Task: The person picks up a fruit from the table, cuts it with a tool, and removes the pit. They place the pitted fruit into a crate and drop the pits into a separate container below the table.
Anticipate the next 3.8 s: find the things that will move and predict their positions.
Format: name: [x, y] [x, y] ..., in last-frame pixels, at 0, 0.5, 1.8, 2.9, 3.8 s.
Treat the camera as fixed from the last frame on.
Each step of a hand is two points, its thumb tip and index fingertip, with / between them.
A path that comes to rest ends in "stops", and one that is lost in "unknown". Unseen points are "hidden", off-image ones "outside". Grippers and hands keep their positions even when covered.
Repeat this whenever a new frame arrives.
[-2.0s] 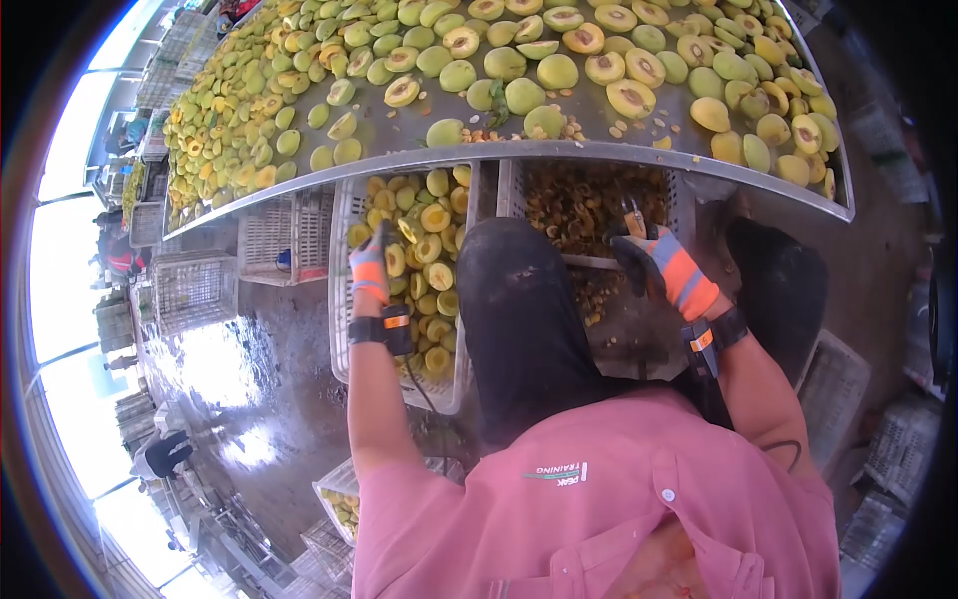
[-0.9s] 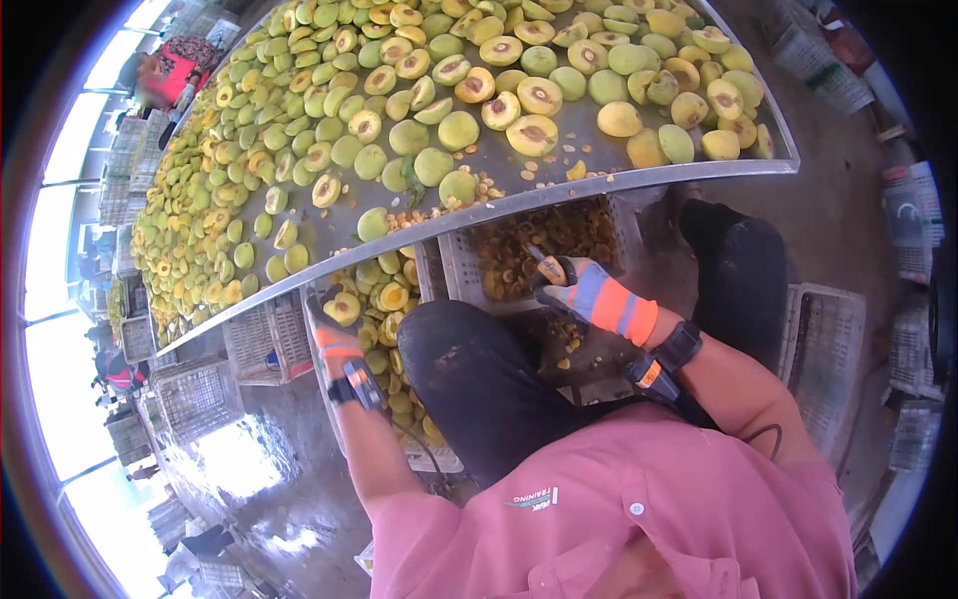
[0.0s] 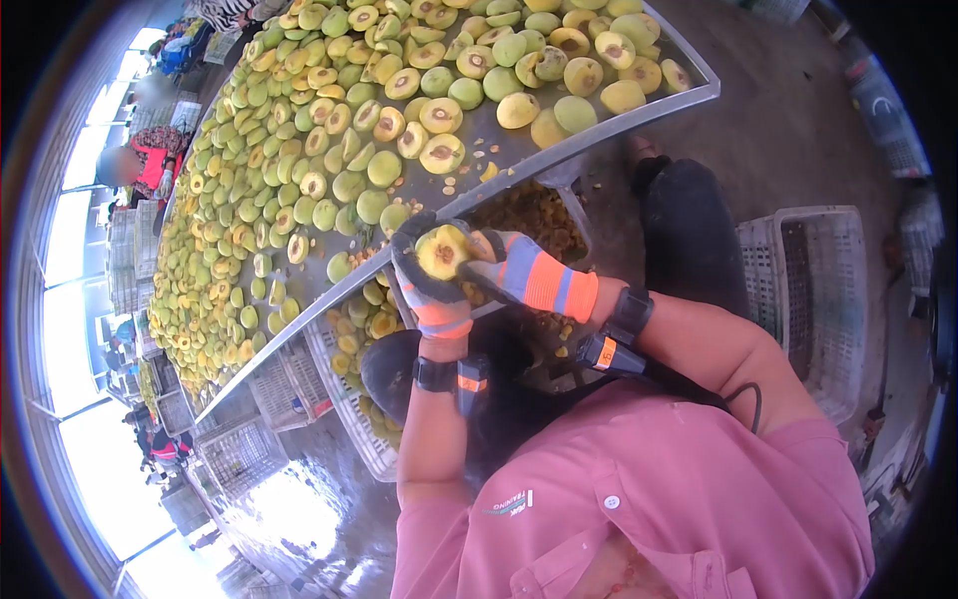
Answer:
wooden-handled pitting tool: [479, 244] [480, 250] [503, 285] [516, 247] [507, 261]
yellow peach half: [442, 252] [456, 249] [490, 263] [383, 354] hidden
left hand: [415, 241]/[426, 218] [426, 235]/[443, 221] [483, 253]/[495, 244] [361, 345]/[359, 331] [357, 406]/[346, 407]
right hand: [464, 263]/[466, 260] [477, 277]/[468, 267] [513, 302]/[511, 324] [513, 263]/[525, 275] [501, 278]/[515, 280]

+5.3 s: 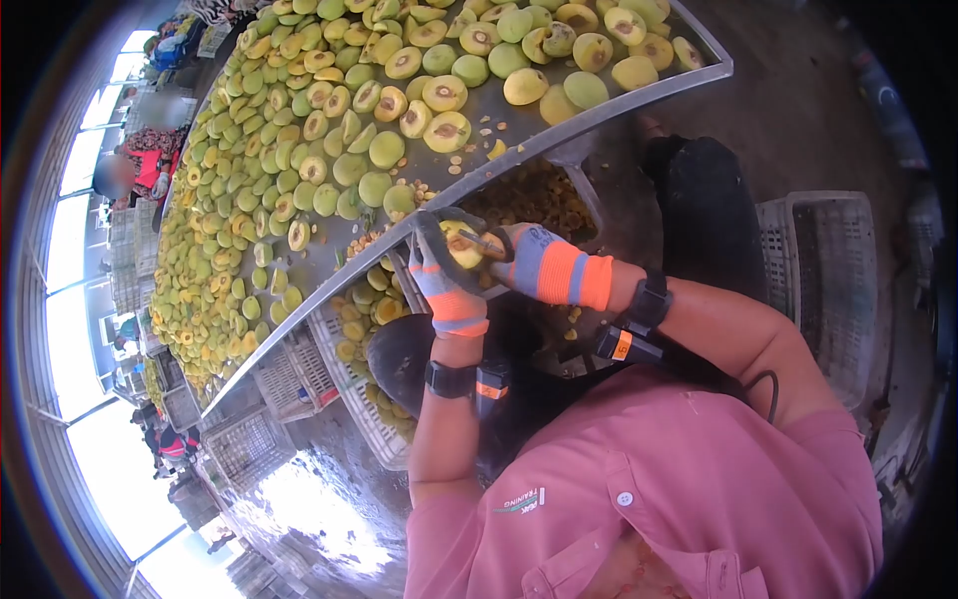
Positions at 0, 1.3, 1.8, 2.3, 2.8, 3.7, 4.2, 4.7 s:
wooden-handled pitting tool: [486, 244] [502, 280] [511, 244] [506, 238] [494, 248] [500, 219] [495, 233] [504, 236]
yellow peach half: [460, 244] [486, 258] hidden hidden hidden hidden hidden hidden
yellow peach half: [298, 235] [298, 235] [298, 235] [298, 235] [302, 233] [470, 217] [475, 215] [490, 224]
left hand: [431, 222]/[449, 214] [473, 247]/[492, 238] [342, 371]/[341, 366] [291, 310]/[288, 305] [302, 226]/[297, 224] [443, 206]/[453, 187] [459, 202]/[471, 192] [478, 205]/[485, 197]
right hand: [493, 270]/[486, 259] [524, 308]/[527, 324] [502, 259]/[514, 271] [503, 277]/[512, 271] [488, 270]/[496, 268] [498, 249]/[491, 245] [502, 267]/[507, 269] [517, 263]/[520, 272]

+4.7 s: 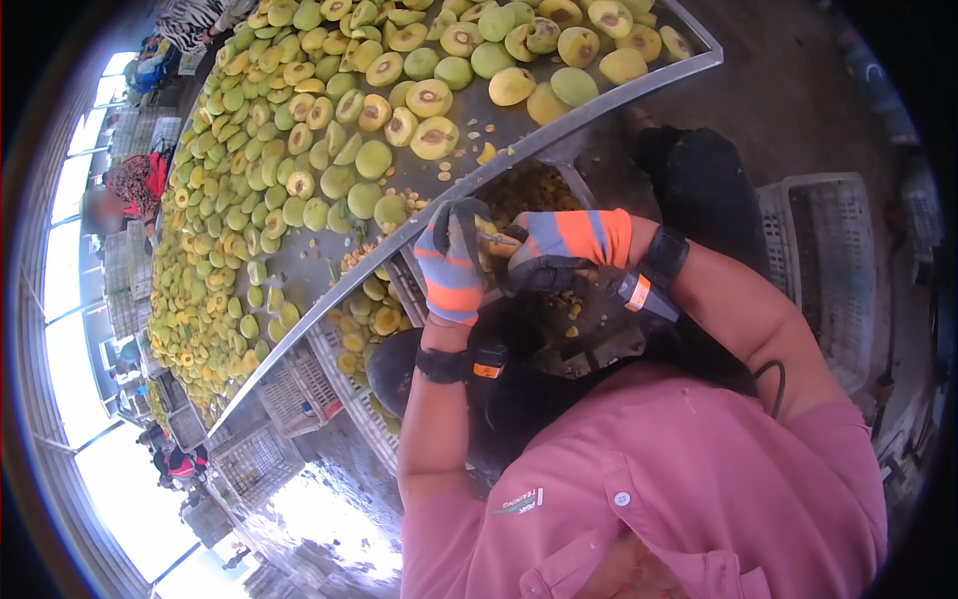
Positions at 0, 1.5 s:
yellow peach half: [485, 232] [394, 395]
left hand: [471, 214]/[477, 205] [371, 385]/[374, 377]

